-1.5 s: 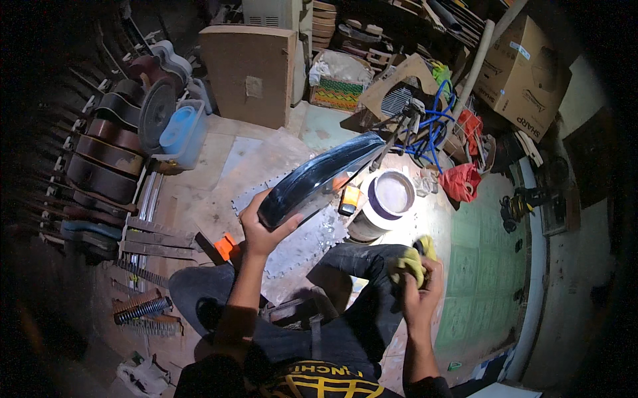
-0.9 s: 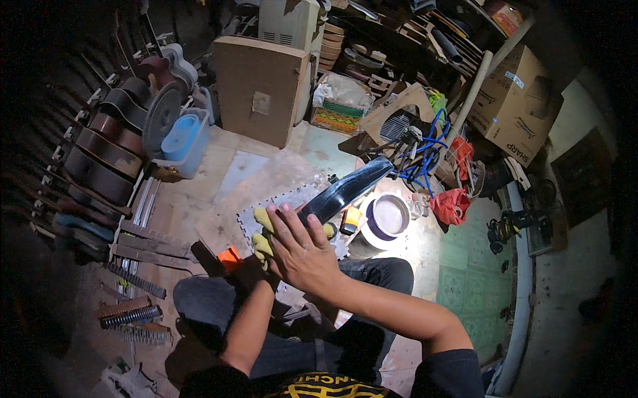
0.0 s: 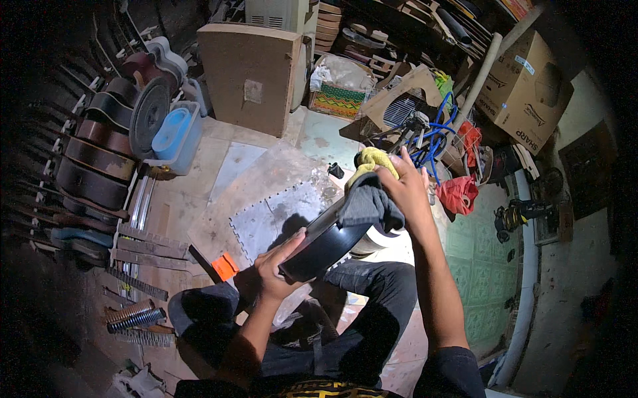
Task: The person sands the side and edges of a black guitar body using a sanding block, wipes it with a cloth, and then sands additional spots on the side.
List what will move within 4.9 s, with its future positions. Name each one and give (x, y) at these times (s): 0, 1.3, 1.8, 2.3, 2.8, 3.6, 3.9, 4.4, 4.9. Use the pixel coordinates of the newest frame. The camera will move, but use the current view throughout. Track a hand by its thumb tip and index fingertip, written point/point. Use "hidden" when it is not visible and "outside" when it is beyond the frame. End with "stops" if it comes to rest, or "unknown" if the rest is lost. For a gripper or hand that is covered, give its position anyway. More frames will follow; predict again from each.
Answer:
black guitar body: (325, 242) (326, 212) (317, 220) (331, 232) (282, 238) (292, 251) (241, 256) (291, 259) (285, 266)
yellow and gray cloth: (370, 189) (400, 339) stops
left hand: (316, 264)/(298, 233) (302, 256)/(286, 240) (286, 259)/(268, 239) (254, 253)/(234, 183) (442, 265)/(393, 176) (192, 220)/(194, 207) (381, 239)/(331, 184) (276, 242)/(239, 191) (222, 228)/(200, 201)
right hand: (371, 171)/(372, 161) (407, 263)/(411, 243) (391, 189)/(365, 176) (394, 226)/(383, 198) (377, 242)/(368, 223) (398, 227)/(372, 225) (387, 239)/(359, 240) (384, 236)/(353, 234) (382, 246)/(357, 243)

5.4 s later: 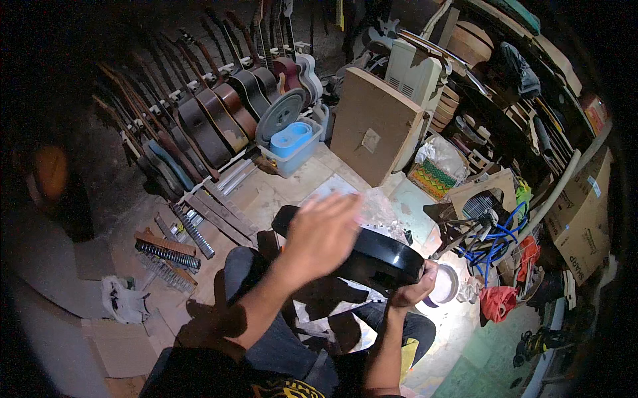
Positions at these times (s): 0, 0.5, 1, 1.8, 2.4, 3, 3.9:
black guitar body: (359, 261) (357, 252) (342, 247) (336, 243) (333, 242) (335, 240) (305, 243)
orange sanding block with sandpaper: hidden hidden hidden (407, 269) (398, 267) (394, 259) (441, 281)
left hand: (358, 222)/(358, 199) (283, 207)/(303, 200) (299, 257)/(309, 258) (301, 251)/(297, 221) (301, 256)/(292, 227) (305, 257)/(293, 228) (260, 260)/(234, 217)
right hand: (432, 272)/(411, 266) (440, 275)/(422, 273) (429, 264)/(413, 260) (420, 241)/(418, 245) (392, 269)/(406, 275) (391, 263)/(392, 261) (436, 279)/(446, 278)

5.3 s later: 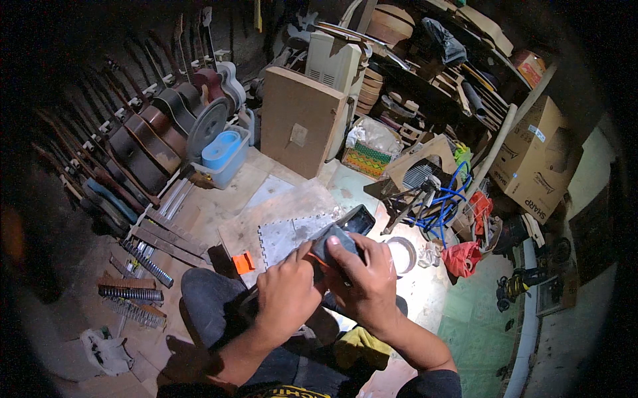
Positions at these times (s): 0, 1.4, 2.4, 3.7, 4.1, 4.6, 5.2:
black guitar body: (311, 254) (333, 246) (305, 276) (322, 254) (342, 248) (311, 259) (307, 263)
orange sanding block with sandpaper: (333, 247) (361, 256) (355, 242) (369, 233) (385, 231) (397, 226) (396, 227)
left hand: (327, 274)/(310, 247) (348, 276)/(332, 244) (275, 308)/(264, 279) (326, 285)/(314, 248) (346, 272)/(334, 240) (363, 270)/(349, 233) (361, 274)/(344, 223)
right hand: (347, 256)/(348, 226) (367, 263)/(381, 236) (348, 249)/(350, 234) (363, 248)/(376, 221) (373, 255)/(383, 231) (396, 239)/(403, 224) (391, 232)/(401, 212)

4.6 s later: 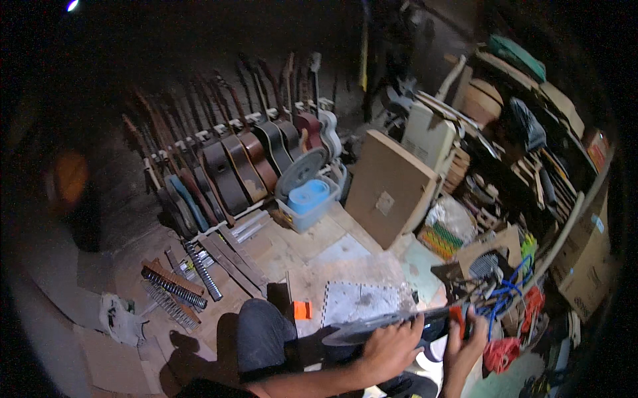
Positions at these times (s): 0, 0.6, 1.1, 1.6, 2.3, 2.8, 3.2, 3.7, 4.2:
black guitar body: (379, 328) (374, 331) (394, 326) (388, 330) (391, 343) (346, 352) (339, 344) stops
orange sanding block with sandpaper: (462, 317) (461, 318) (445, 330) (423, 346) (452, 331) (403, 326) (382, 346) (392, 339) (396, 332)
left hand: (420, 349)/(420, 314) (417, 353)/(418, 305) (407, 357)/(409, 305) (401, 363)/(401, 309) (373, 374)/(380, 329) (308, 370)/(319, 347) (307, 375)/(310, 342) (301, 369)/(311, 348) (300, 371)/(302, 341)
right hand: (457, 329)/(467, 316) (456, 322)/(469, 306) (439, 339)/(457, 316) (419, 354)/(441, 328) (435, 338)/(452, 318) (395, 330)/(400, 314) (379, 341)/(388, 322) (380, 346)/(393, 326) (387, 335)/(394, 323)

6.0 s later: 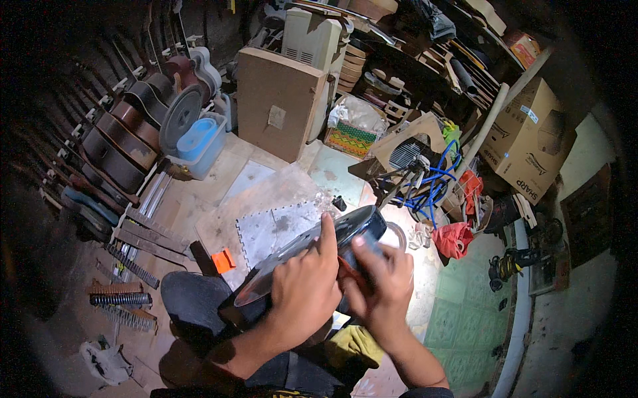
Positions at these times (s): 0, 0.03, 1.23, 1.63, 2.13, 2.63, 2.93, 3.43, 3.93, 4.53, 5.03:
black guitar body: (309, 247) (312, 246) (311, 273) (299, 291) (271, 307) (259, 303) (266, 303) (318, 262) (330, 255) (274, 277) (256, 262)
orange sanding block with sandpaper: (359, 255) (371, 246) (385, 245) (363, 258) (341, 273) (334, 282) (335, 299) (363, 258) (367, 240) (322, 235) (320, 254)
left hand: (338, 271)/(319, 213) (340, 272)/(322, 214) (298, 311)/(284, 260) (278, 326)/(273, 286) (245, 348)/(233, 313) (242, 346)/(231, 310) (260, 332)/(248, 299) (315, 289)/(291, 227) (323, 276)/(295, 206) (254, 317)/(214, 260) (252, 296)/(192, 240)
right hand: (351, 270)/(361, 239) (364, 255)/(376, 225) (366, 242)/(366, 219) (336, 253)/(336, 238) (311, 274)/(314, 256) (307, 284)/(311, 256) (314, 298)/(317, 262) (351, 262)/(358, 228) (354, 251)/(362, 217) (311, 235)/(316, 222) (327, 247)/(333, 257)

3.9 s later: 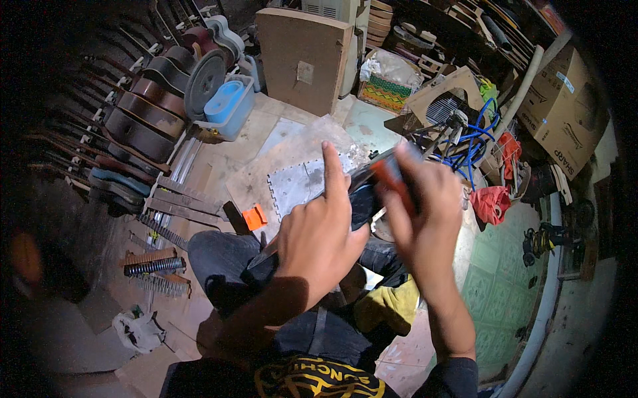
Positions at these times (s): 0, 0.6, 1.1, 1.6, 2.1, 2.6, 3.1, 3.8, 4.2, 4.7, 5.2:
black guitar body: (357, 204) (297, 231) (276, 213) (298, 191) (312, 181) (290, 216) (277, 215) (287, 207) (300, 197) (296, 224) (294, 209)
yellow and gray cloth: (388, 308) (388, 308) (388, 308) (388, 297) (267, 325) (290, 128) (309, 161) (325, 136) (339, 141) (358, 153) (350, 160)
orange sanding block with sandpaper: (394, 179) (348, 183) (352, 209) (363, 214) hidden hidden hidden hidden hidden hidden hidden
left hand: (350, 229)/(316, 150) (275, 275)/(231, 215) (271, 251)/(206, 195) (291, 231)/(245, 165) (297, 232)/(282, 195) (278, 259)/(259, 220) (256, 267)/(236, 229) (293, 226)/(250, 179) (305, 222)/(233, 155) (299, 248)/(239, 178) (278, 256)/(239, 192)
right hand: (383, 199)/(390, 159) (339, 186)/(345, 173) (360, 202)/(366, 213) (364, 312)/(378, 288) (301, 286)/(298, 255) (317, 158)/(320, 155) (329, 150)/(315, 162) (309, 174)/(306, 148) (329, 169)/(329, 143) (330, 176)/(325, 147) (326, 164)/(329, 141)

